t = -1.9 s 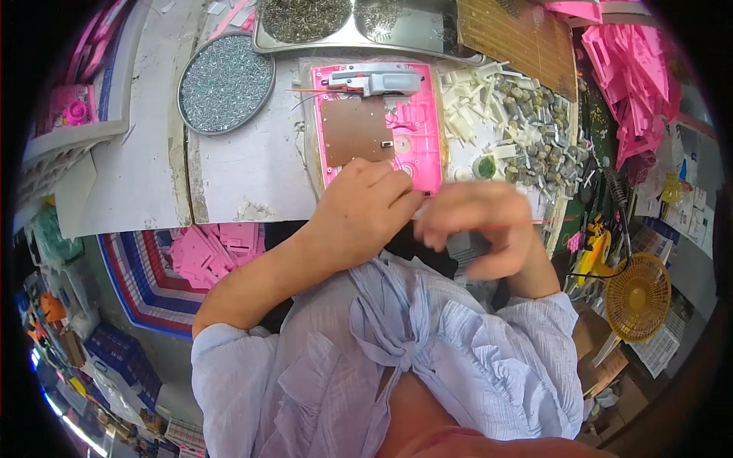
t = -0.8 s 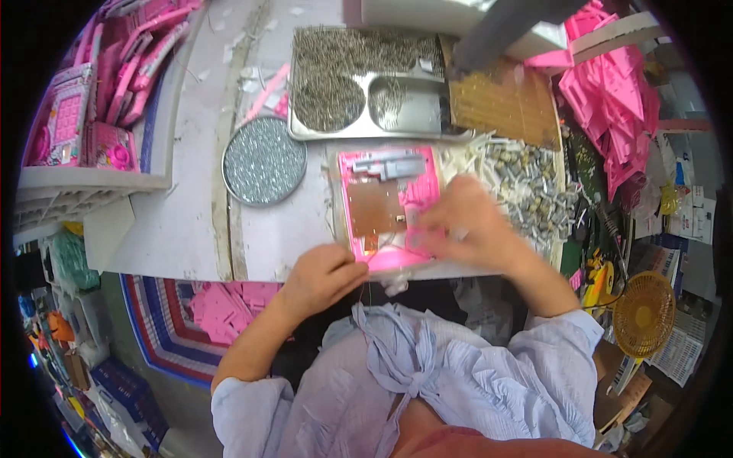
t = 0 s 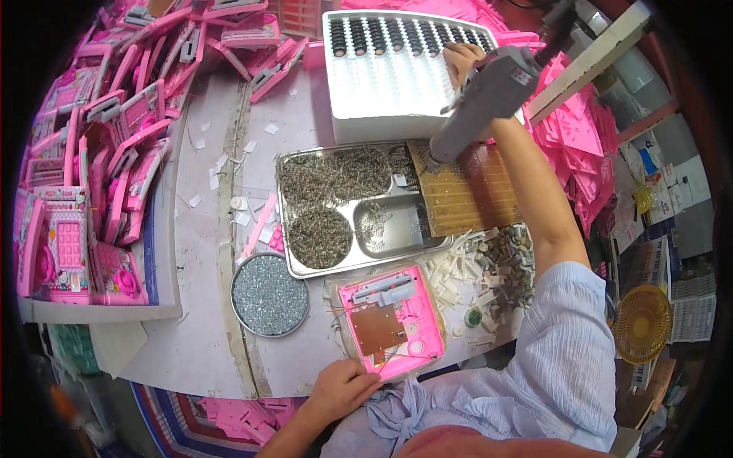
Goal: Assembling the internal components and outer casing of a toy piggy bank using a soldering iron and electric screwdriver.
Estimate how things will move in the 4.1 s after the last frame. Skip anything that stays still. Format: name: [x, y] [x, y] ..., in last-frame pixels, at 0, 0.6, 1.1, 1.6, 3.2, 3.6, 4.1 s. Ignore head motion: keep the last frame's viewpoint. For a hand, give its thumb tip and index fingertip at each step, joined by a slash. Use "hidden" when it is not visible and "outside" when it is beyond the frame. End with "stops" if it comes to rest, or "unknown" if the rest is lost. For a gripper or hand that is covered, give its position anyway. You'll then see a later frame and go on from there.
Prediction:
left hand: [379, 386]/[373, 381] [376, 378]/[372, 372] [369, 381]/[368, 373] [366, 382]/[366, 373] [418, 280]/[419, 255] [405, 240]/[395, 235] [413, 235]/[405, 229]
right hand: [446, 64]/[439, 53] [505, 35]/[503, 33] [420, 340]/[417, 335] [443, 320]/[439, 310] [420, 271]/[418, 264] [415, 237]/[418, 232] [415, 216]/[419, 234]

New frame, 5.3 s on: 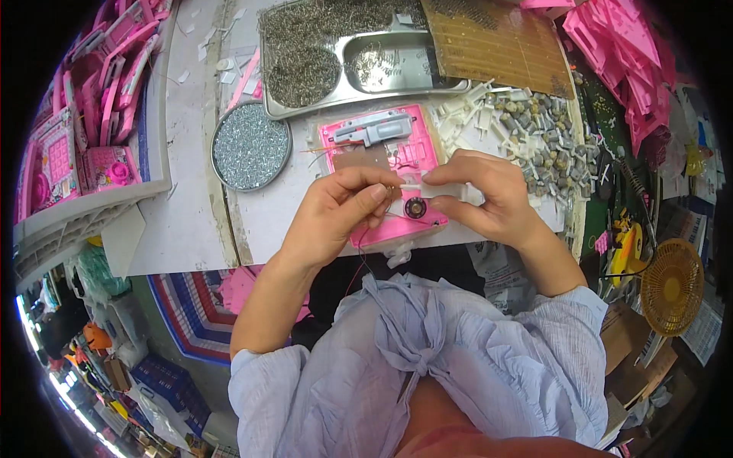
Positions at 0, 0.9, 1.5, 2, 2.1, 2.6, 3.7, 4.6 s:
white plastic flap: [421, 188] [494, 220] [473, 184] [420, 181] [418, 181] [415, 182] hidden [420, 180]
small grey motor: hidden hidden hidden hidden hidden hidden [487, 170] [523, 192]
left hand: [382, 192]/[399, 183] [426, 181]/[421, 168] [402, 176]/[399, 170] [381, 182]/[380, 179] [383, 183]/[382, 180] [394, 191]/[391, 185] [476, 177]/[472, 151] [439, 13]/[445, 11]
right hand: [434, 209]/[430, 181] [498, 243]/[477, 212] [477, 199]/[470, 172] [436, 192]/[429, 174] [438, 189]/[433, 173] [424, 189]/[420, 173] [490, 186]/[496, 158] [525, 218]/[533, 201]

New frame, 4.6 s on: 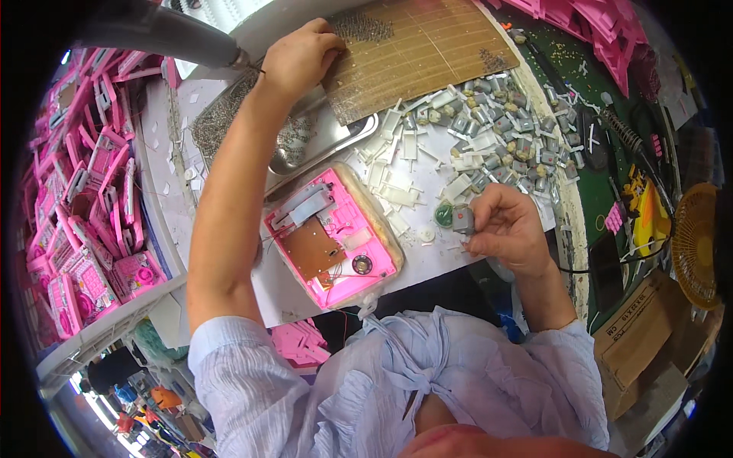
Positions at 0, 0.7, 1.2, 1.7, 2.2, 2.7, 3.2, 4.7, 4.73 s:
small grey motor: [462, 219] [466, 210] [449, 209] [383, 266] [387, 271] [375, 283] [377, 268] hidden hidden
left hand: [333, 50]/[339, 43] [387, 84]/[389, 74] [367, 295]/[373, 287] [375, 285]/[358, 264] [371, 285]/[356, 272] [364, 288]/[352, 283] [354, 280]/[334, 262] [306, 259]/[293, 253] [304, 260]/[287, 253]
right hand: [468, 249]/[479, 223] [471, 225]/[461, 199] [458, 212]/[439, 196] [387, 291]/[367, 253] [391, 283]/[368, 254] [389, 292]/[367, 287] [392, 272]/[370, 270] [314, 232]/[304, 225] [313, 232]/[304, 225]

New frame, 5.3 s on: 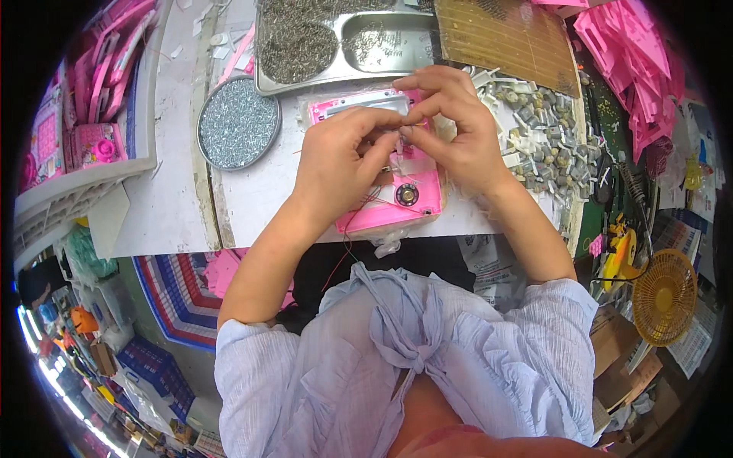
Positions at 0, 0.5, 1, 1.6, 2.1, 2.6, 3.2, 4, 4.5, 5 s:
black soldering iron: [641, 212] [641, 212] [641, 213] [530, 178] [502, 162] [505, 171] [525, 174] [527, 179] [506, 180] [501, 178]
left hand: [390, 137]/[394, 123] [387, 132]/[383, 126] [406, 138]/[398, 128] [400, 138]/[398, 128] [400, 141]/[398, 131] [400, 140]/[397, 130] [399, 140]/[397, 131] [404, 149]/[403, 138] stops
right hand: [409, 132]/[408, 122] [517, 155]/[523, 153] [648, 215]/[645, 205] [498, 197]/[518, 180] [460, 185]/[479, 163] [463, 188]/[485, 170] [483, 195]/[510, 179] [480, 199]/[505, 183] [463, 203]/[487, 183] [461, 199]/[482, 180]

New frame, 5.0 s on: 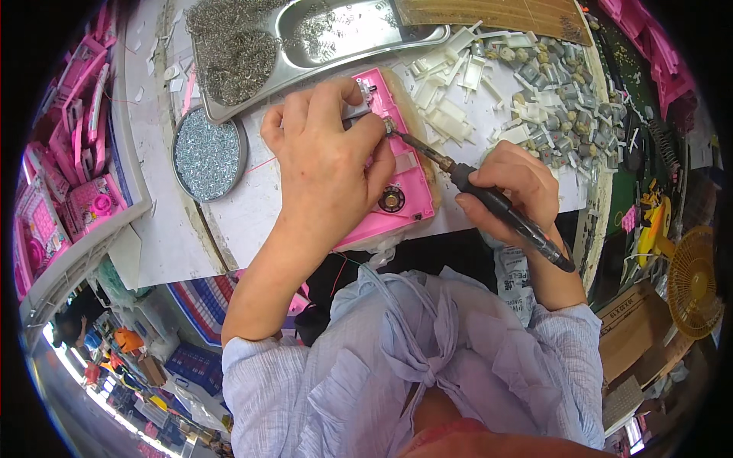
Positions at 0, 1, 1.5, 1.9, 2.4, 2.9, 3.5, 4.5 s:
black soldering iron: [481, 190] [489, 191] [495, 191] [501, 185] [463, 156] [383, 107] [383, 97] [462, 139]
left hand: [380, 148]/[375, 135] [378, 147]/[373, 139] [381, 150]/[375, 131] [294, 174]/[285, 165] [303, 134]/[300, 131] [320, 137]/[315, 124] [334, 143]/[331, 136] [326, 139]/[319, 138]
right hand: [457, 195]/[476, 172] [465, 192]/[484, 173] [470, 190]/[492, 172] [476, 183]/[501, 163] [431, 171]/[457, 123] [350, 128]/[341, 69] [351, 126]/[345, 64] [424, 153]/[441, 112]

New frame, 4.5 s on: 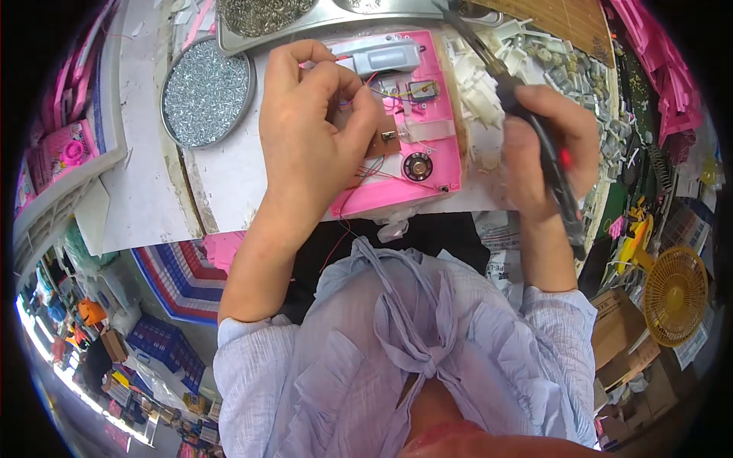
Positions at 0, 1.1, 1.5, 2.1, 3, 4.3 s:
black soldering iron: [523, 118] [474, 152] [472, 151] [485, 152] [475, 134] [538, 151]
left hand: [358, 89]/[351, 86] [363, 92]/[354, 89] [357, 87]/[351, 86] [364, 92]/[355, 90] [367, 89]/[354, 88] [379, 113]/[373, 96]
right hand: [478, 122]/[511, 86] [447, 149]/[462, 131] [446, 147]/[459, 134] [461, 153]/[476, 130] [453, 136]/[466, 110] [518, 154]/[543, 128]

